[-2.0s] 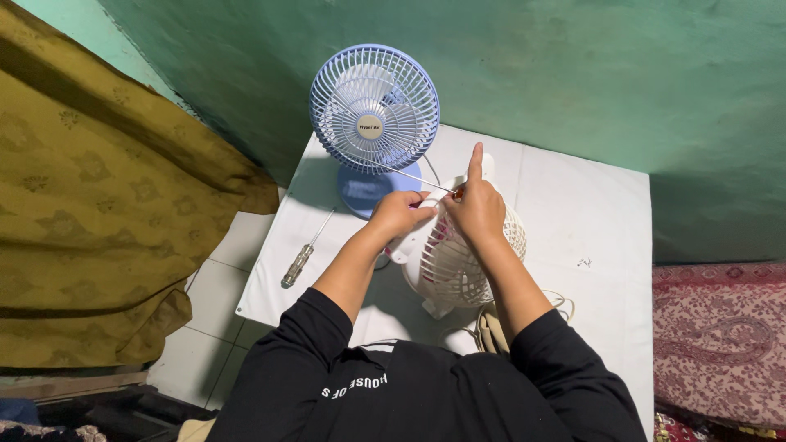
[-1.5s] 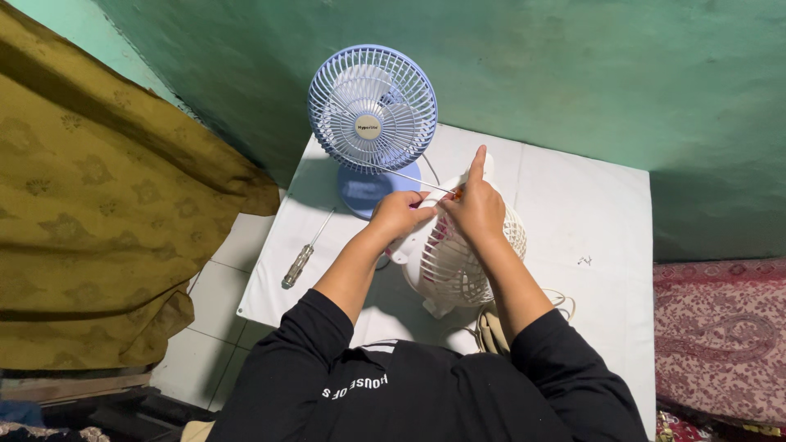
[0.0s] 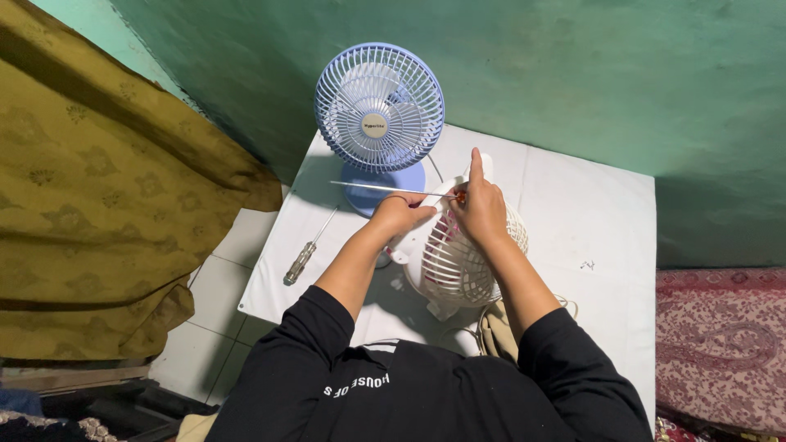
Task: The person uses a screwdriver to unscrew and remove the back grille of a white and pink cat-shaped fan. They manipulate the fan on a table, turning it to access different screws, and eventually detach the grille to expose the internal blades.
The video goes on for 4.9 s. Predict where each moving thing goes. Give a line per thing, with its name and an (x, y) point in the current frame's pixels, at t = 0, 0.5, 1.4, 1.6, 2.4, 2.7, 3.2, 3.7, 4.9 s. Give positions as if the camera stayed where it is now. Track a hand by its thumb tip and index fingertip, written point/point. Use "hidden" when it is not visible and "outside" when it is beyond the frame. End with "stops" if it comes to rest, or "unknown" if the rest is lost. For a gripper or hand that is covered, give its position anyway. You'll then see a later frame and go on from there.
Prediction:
long orange-handled screwdriver: (415, 192) (415, 193) (415, 197) (414, 198) (515, 250) (520, 250) (519, 246) (518, 254) (530, 248)
right hand: (452, 200)/(480, 149) (455, 199)/(473, 145) (447, 198)/(454, 163) (447, 197)/(453, 190) (552, 276)/(539, 254) (561, 276)/(545, 254) (558, 271)/(544, 251) (549, 284)/(546, 269) (561, 277)/(566, 262)

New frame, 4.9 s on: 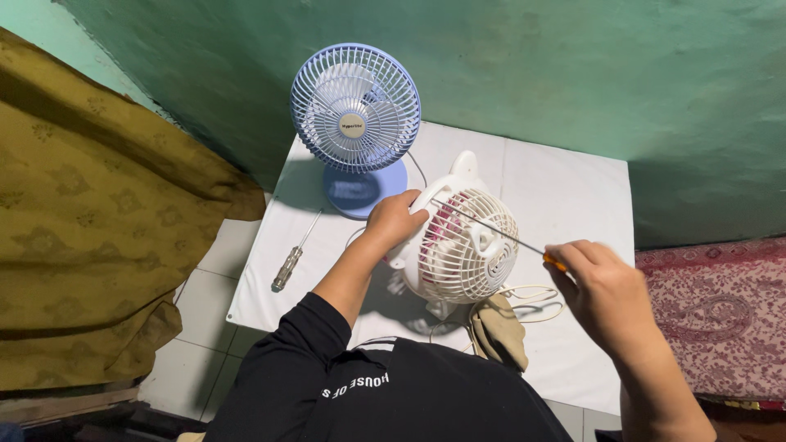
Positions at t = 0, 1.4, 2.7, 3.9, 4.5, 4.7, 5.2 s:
long orange-handled screwdriver: (516, 239) (514, 228) (514, 241) (518, 224) (519, 221) (516, 230) (507, 242)
right hand: (548, 267)/(551, 251) (543, 250)/(552, 236) (545, 262)/(551, 257) (550, 243)/(554, 227) (553, 242)/(566, 233) (548, 243)/(562, 238) (535, 266)/(551, 243)

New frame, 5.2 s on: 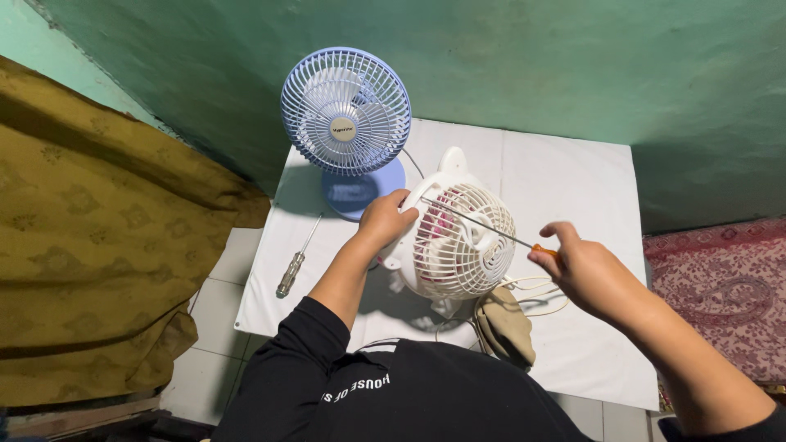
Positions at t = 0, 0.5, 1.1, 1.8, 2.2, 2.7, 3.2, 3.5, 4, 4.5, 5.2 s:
long orange-handled screwdriver: (501, 233) (503, 229) (505, 221) (503, 229) (504, 226) (506, 222) (506, 227) (513, 244) (589, 230) (551, 222) (500, 130)
left hand: (415, 212)/(411, 196) (415, 212)/(411, 195) (416, 214)/(413, 196) (417, 213)/(412, 195) (416, 213)/(413, 197) (417, 213)/(413, 195) (417, 211)/(414, 196) (421, 216)/(417, 201) (428, 207)/(426, 180) (447, 175)/(435, 172) (459, 180)/(450, 170)
right hand: (530, 256)/(545, 231) (530, 250)/(538, 231) (544, 249)/(543, 227) (535, 255)/(535, 231) (535, 253)/(534, 222) (539, 247)/(540, 220) (533, 247)/(545, 243) (559, 250)/(547, 265) (591, 261)/(594, 264) (571, 248)/(571, 250) (496, 179)/(494, 175)

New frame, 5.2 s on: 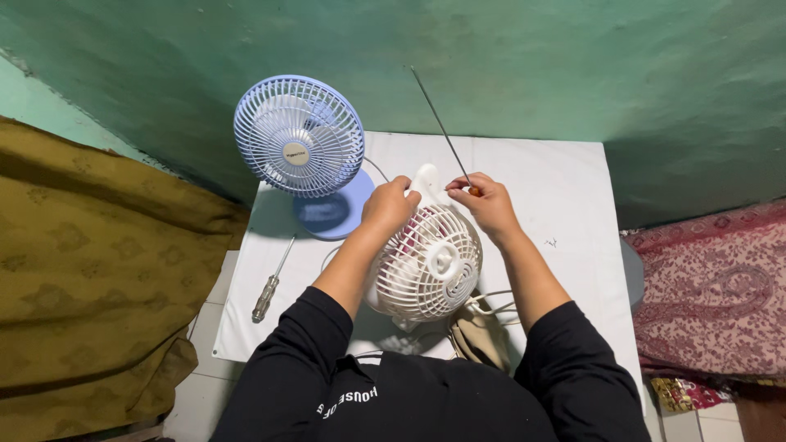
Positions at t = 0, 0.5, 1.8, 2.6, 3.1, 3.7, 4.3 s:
long orange-handled screwdriver: (450, 142) (440, 134) (487, 243) (496, 223) (497, 212) (496, 224) (508, 215)
left hand: (414, 196)/(408, 186) (419, 198)/(413, 184) (411, 200)/(430, 171) (414, 200)/(412, 188) (418, 198)/(415, 187) (422, 202)/(423, 188) (431, 208)/(426, 193)
right hand: (450, 193)/(449, 188) (438, 190)/(441, 188) (521, 279)/(514, 261) (540, 250)/(522, 225) (529, 228)/(532, 196) (546, 256)/(533, 229) (559, 242)/(549, 216)

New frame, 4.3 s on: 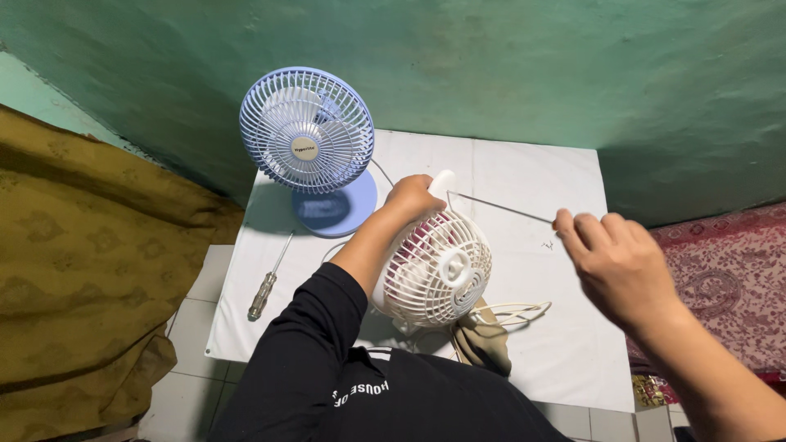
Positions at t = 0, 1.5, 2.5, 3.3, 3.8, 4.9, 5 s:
white and pink cat-shaped fan: (434, 258) (432, 260) (432, 262) (432, 263) (430, 265) (419, 262) (417, 261)
long orange-handled screwdriver: (526, 215) (525, 216) (522, 222) (510, 237) (506, 239) (535, 218) (536, 215)
left hand: (440, 208)/(435, 193) (437, 206)/(433, 190) (438, 204)/(432, 187) (436, 206)/(431, 190) (435, 208)/(429, 194) (393, 211)/(382, 207) (389, 212)/(379, 209)
right hand: (576, 241)/(566, 216) (569, 239)/(564, 227) (559, 247)/(557, 231) (535, 254)/(538, 249) (528, 261)/(531, 260) (545, 250)/(548, 252) (545, 246)/(547, 248)

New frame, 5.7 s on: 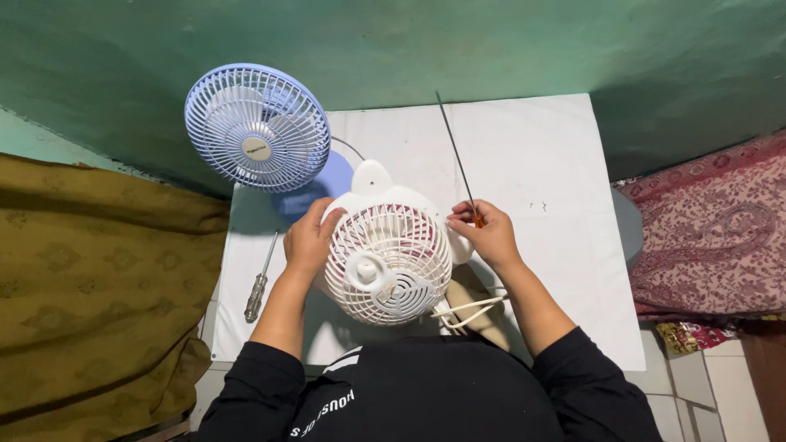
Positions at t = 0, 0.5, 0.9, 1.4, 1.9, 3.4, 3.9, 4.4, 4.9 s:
long orange-handled screwdriver: (461, 169) (420, 190) (433, 168) (508, 238) (512, 268) (520, 254) (523, 248) (531, 241) (537, 246)
left hand: (342, 210)/(334, 204) (344, 215)/(338, 206) (343, 217)/(337, 208) (345, 215)/(339, 206) (342, 216)/(338, 208) (355, 215)/(346, 204) (356, 219)/(347, 207) (356, 219)/(346, 206) (343, 218)/(338, 210)
right hand: (453, 223)/(455, 212) (445, 223)/(452, 209) (445, 222)/(455, 207) (543, 283)/(536, 255) (555, 299)/(540, 277) (558, 280)/(552, 264) (578, 280)/(554, 248) (582, 268)/(569, 241) (571, 286)/(577, 255)

